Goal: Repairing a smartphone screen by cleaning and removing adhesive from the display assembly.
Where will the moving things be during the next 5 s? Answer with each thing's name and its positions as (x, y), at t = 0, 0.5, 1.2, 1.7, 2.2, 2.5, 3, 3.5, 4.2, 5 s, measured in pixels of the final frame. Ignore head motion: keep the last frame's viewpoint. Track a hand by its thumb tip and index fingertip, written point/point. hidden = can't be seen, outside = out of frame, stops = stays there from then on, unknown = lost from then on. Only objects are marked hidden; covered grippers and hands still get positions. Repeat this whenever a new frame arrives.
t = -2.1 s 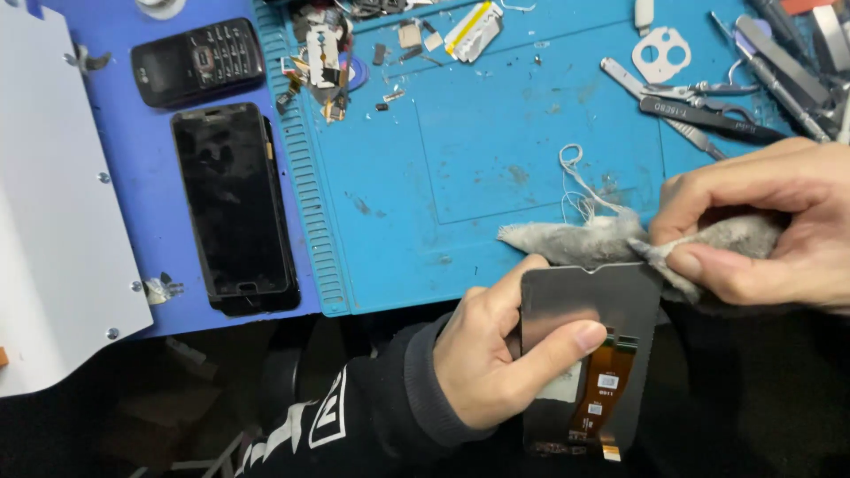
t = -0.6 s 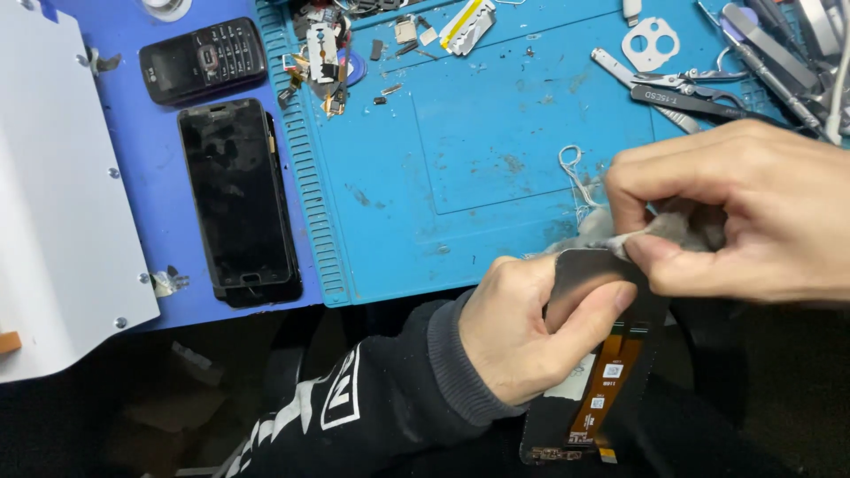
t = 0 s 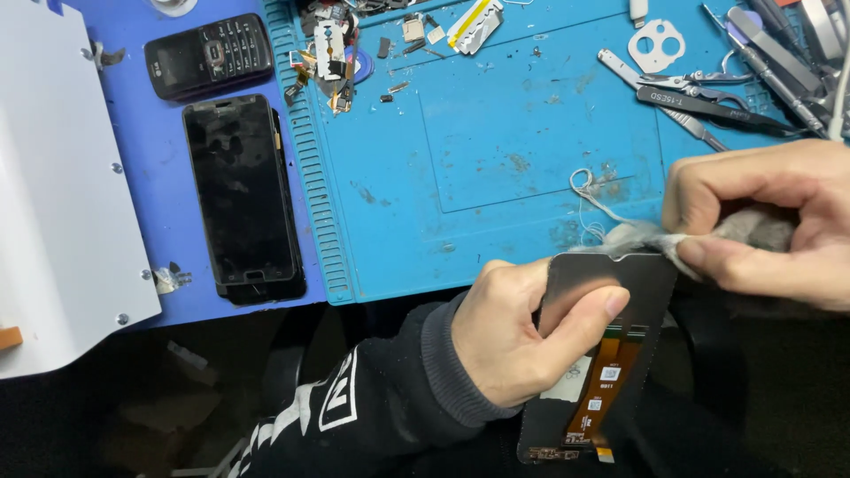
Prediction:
phone display panel with orange flex cable: (594, 356) (583, 356) (569, 291) (560, 301) (540, 293) (529, 263) (514, 273) (379, 169) (542, 243) (568, 375)
grey cleaning cloth: (697, 239) (670, 234) (585, 218) (570, 218) (644, 235) (610, 195) (593, 205) (590, 232) (718, 211) (643, 285)
left hand: (609, 308)/(613, 301) (600, 302)/(593, 317) (583, 277)/(548, 303) (581, 282)/(556, 299) (545, 243)/(556, 237) (519, 182)/(536, 174) (495, 180)/(517, 187) (217, 121)/(268, 81) (262, 256)/(413, 232) (569, 324)/(578, 341)
right hand: (689, 256)/(724, 252) (693, 250)/(677, 241) (584, 235)/(580, 227) (565, 234)/(565, 224) (635, 200)/(631, 203) (598, 152)/(595, 150) (578, 141)/(573, 154) (594, 170)/(583, 173) (698, 154)/(689, 149) (640, 249)/(609, 250)

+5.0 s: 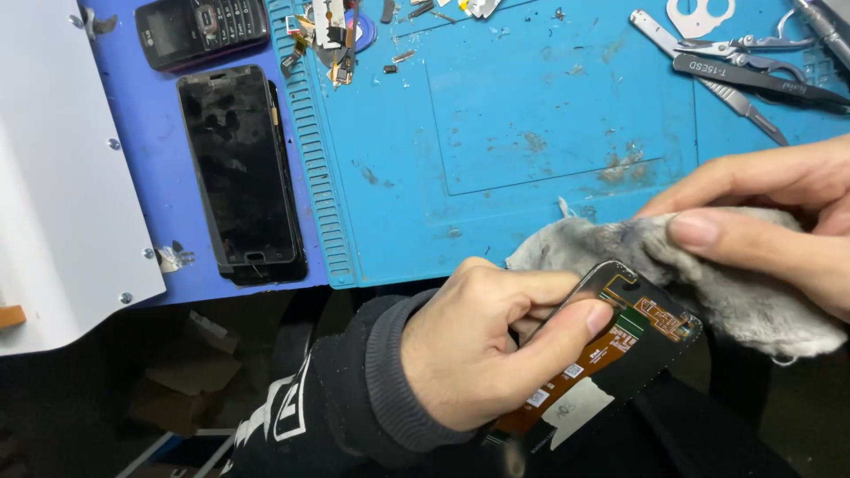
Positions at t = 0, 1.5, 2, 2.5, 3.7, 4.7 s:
phone display panel with orange flex cable: (591, 374) (593, 377) (565, 361) (535, 343) (587, 303) (560, 362)
grey cleaning cloth: (684, 272) (662, 265) (695, 274) (713, 243) (650, 188) (628, 204)
left hand: (596, 319)/(605, 336) (593, 329)/(582, 353) (556, 305)/(586, 302) (517, 262)/(557, 258) (551, 279)/(567, 290) (564, 291)/(576, 312)
right hand: (684, 230)/(646, 230) (631, 273)/(620, 273) (646, 283)/(646, 288) (657, 250)/(652, 248) (602, 221)/(615, 211) (605, 234)/(608, 233)

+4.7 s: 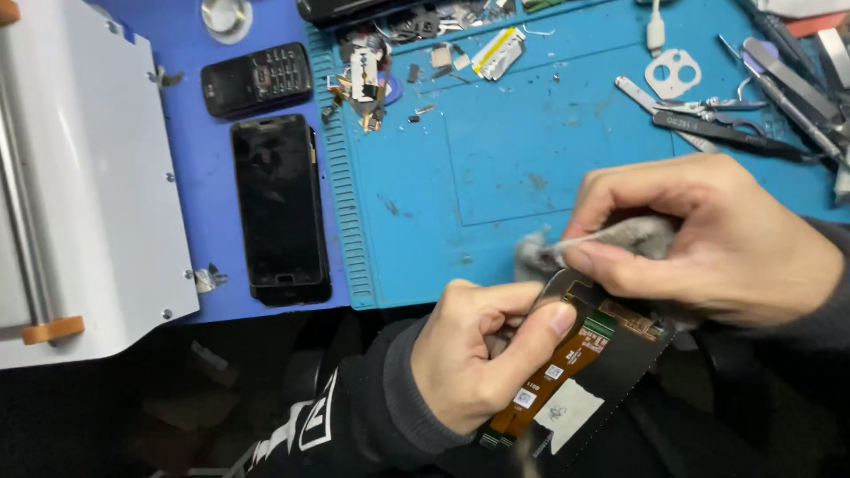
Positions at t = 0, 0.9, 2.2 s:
phone display panel with orange flex cable: (564, 382) (563, 370) (535, 353)
grey cleaning cloth: (618, 250) (676, 280) (657, 279)
left hand: (566, 320)/(577, 340) (553, 317)/(576, 329) (517, 274)/(550, 280)
right hand: (600, 274)/(602, 274) (633, 302)/(649, 303) (642, 252)/(641, 252)

